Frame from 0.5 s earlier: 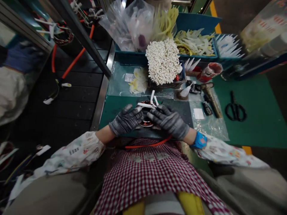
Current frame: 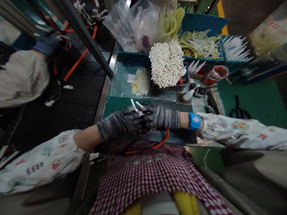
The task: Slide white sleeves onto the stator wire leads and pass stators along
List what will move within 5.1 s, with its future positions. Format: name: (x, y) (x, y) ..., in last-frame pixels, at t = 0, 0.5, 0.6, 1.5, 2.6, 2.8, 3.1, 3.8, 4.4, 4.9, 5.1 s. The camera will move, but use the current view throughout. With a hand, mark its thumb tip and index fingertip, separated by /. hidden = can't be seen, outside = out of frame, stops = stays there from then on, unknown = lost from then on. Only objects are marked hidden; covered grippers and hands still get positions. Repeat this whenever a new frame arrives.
stator with orange cable and white-sleeved leads: (142, 124) (145, 123) (144, 123) (145, 124) (138, 123) (139, 122) (140, 122) (141, 123) (143, 113) stops
left hand: (132, 122)/(145, 127) (144, 128)/(149, 119) (148, 125)/(152, 111) (158, 116)/(159, 105) (137, 91)/(132, 90) (135, 90)/(132, 88) (128, 85)/(125, 84) (144, 134)/(150, 128) unknown

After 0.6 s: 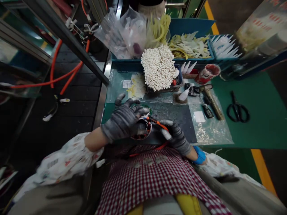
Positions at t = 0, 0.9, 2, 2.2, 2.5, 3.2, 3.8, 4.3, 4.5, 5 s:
stator with orange cable and white-sleeved leads: (142, 127) (141, 129) (136, 128) (137, 127) (137, 127) (139, 128) (141, 117) (141, 116) (140, 116) (145, 129)
left hand: (146, 129)/(148, 115) (153, 120)/(154, 108) (133, 96)/(129, 95) (131, 95)/(129, 93) (124, 91)/(121, 90) (144, 138)/(149, 132) unknown
right hand: (163, 130)/(160, 121) (162, 145)/(163, 140) (139, 145)/(138, 140) (147, 140)/(147, 135) (156, 126)/(155, 123) (161, 117)/(158, 121) (139, 123)/(137, 118) (139, 122)/(135, 117) (139, 127)/(137, 121) (146, 138)/(138, 136)

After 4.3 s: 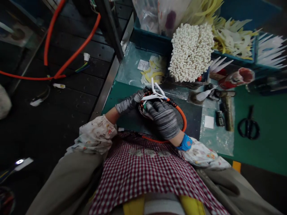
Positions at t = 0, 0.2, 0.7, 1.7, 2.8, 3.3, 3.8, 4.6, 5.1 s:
stator with orange cable and white-sleeved leads: (150, 105) (151, 104) (152, 119) (160, 118) (173, 116) (171, 114) (147, 104) stops
left hand: (152, 90)/(155, 91) (150, 117)/(158, 94) (148, 131)/(154, 104) (154, 128)/(163, 109) (166, 123)/(172, 103) (168, 123)/(168, 102) (147, 111)/(143, 86) (137, 116)/(150, 115) (152, 115)/(150, 114)
right hand: (146, 111)/(144, 104) (146, 115)/(144, 109) (149, 127)/(142, 124) (159, 128)/(167, 104) unknown

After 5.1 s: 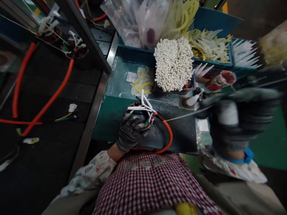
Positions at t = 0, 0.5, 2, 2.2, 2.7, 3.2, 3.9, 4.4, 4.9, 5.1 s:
white tying string: (182, 116) (151, 133) (151, 118) hidden hidden hidden hidden hidden (156, 107) (157, 107)
white tying string: hidden hidden hidden hidden hidden hidden hidden (159, 125) (148, 135) (148, 136)
left hand: (146, 126)/(144, 125) (147, 128)/(144, 126) (147, 128)/(148, 125) (146, 128)/(147, 123) (131, 127)/(140, 126) (132, 127)/(135, 124) (143, 124)/(139, 123) (143, 125)/(138, 123) (145, 127)/(139, 124) (143, 128)/(139, 124)
right hand: (210, 95)/(213, 98) (160, 144)/(153, 141) (151, 138)/(148, 141) (139, 126)/(137, 130) (145, 114)/(144, 104) (158, 110)/(156, 101) (159, 82)/(159, 78) (179, 106)/(184, 105) (165, 143)/(172, 149) (163, 150)/(151, 152)

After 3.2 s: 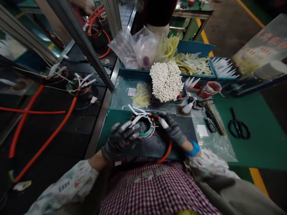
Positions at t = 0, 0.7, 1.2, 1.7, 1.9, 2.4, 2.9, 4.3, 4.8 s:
white tying string: hidden hidden (160, 131) (150, 142) (151, 144) (153, 146) (151, 145) (146, 133) (148, 141)
left hand: (135, 137)/(138, 134) (146, 134)/(141, 133) (145, 135)/(141, 133) (147, 137)/(142, 134) (146, 138)/(142, 134) (145, 137)/(142, 134) (146, 138)/(142, 134) (146, 141)/(144, 134) (141, 140)/(141, 136)
right hand: (158, 119)/(156, 111) (156, 95)/(156, 92) (174, 114)/(178, 112) (166, 147)/(174, 154) (165, 155)/(155, 160) (168, 163)/(156, 159) (165, 162)/(155, 158) (146, 141)/(147, 139) (153, 119)/(152, 117)

